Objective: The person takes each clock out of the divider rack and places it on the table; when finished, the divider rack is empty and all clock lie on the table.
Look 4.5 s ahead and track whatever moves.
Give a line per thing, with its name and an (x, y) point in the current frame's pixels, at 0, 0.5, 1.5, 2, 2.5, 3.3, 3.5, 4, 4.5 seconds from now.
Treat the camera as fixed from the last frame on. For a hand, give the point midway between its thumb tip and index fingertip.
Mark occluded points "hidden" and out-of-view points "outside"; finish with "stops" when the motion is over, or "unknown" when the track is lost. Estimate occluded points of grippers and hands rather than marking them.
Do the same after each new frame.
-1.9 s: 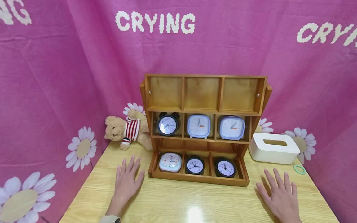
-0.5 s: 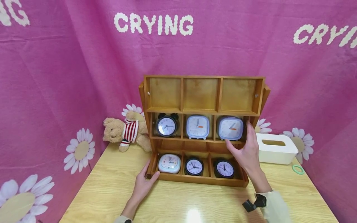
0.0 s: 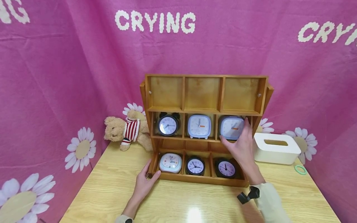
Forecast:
light blue square alarm clock: (231, 128) (231, 127) (232, 128) (237, 131) (246, 140) (273, 161) (276, 164) (278, 170) (284, 173)
right hand: (233, 127) (231, 126) (233, 125) (237, 129) (246, 138) (271, 158) (275, 160) (276, 167) (281, 170)

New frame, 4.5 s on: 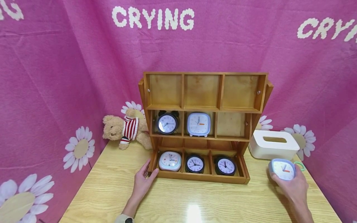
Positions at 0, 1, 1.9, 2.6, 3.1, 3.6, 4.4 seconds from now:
light blue square alarm clock: (283, 170) (297, 178) stops
right hand: (280, 167) (297, 176) (299, 177) (300, 176) (301, 170) (283, 159) (249, 148)

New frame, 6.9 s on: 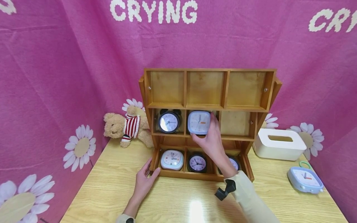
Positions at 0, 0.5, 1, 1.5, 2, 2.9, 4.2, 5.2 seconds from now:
light blue square alarm clock: (199, 123) (199, 122) (200, 123) (201, 124) (210, 136) (234, 156) (277, 173) (273, 175)
right hand: (203, 122) (201, 121) (201, 121) (203, 124) (211, 134) (235, 153) (277, 170) (273, 172)

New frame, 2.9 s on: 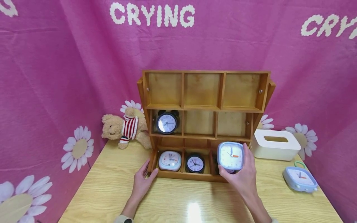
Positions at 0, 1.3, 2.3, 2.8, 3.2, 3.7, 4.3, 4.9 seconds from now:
light blue square alarm clock: (231, 155) (272, 172) (269, 174) stops
right hand: (232, 153) (272, 169) (269, 172) (271, 171) (273, 162) (260, 155) (225, 145) (198, 139)

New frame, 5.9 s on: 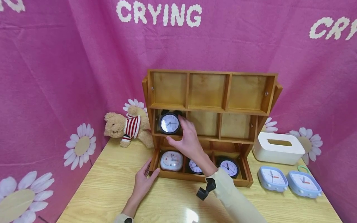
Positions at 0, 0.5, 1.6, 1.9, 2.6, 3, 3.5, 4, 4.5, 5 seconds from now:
black twin-bell alarm clock: (170, 123) (170, 123) (169, 124) (171, 126) (185, 138) (201, 148) (225, 160) (256, 182) (292, 203) (312, 216)
right hand: (175, 126) (173, 124) (171, 124) (173, 126) (186, 137) (201, 147) (225, 158) (255, 179) (289, 198) (309, 211)

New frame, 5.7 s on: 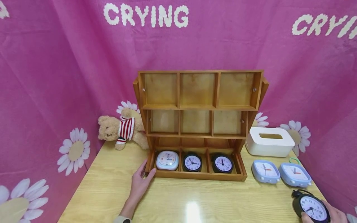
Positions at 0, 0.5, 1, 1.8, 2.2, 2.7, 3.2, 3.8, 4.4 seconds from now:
left hand: (154, 162) (155, 161) (154, 162) (154, 162) (154, 162) (155, 162) (154, 160) (162, 153) (171, 156)
right hand: (310, 205) (311, 204) (311, 193) (255, 166) (239, 164) stops

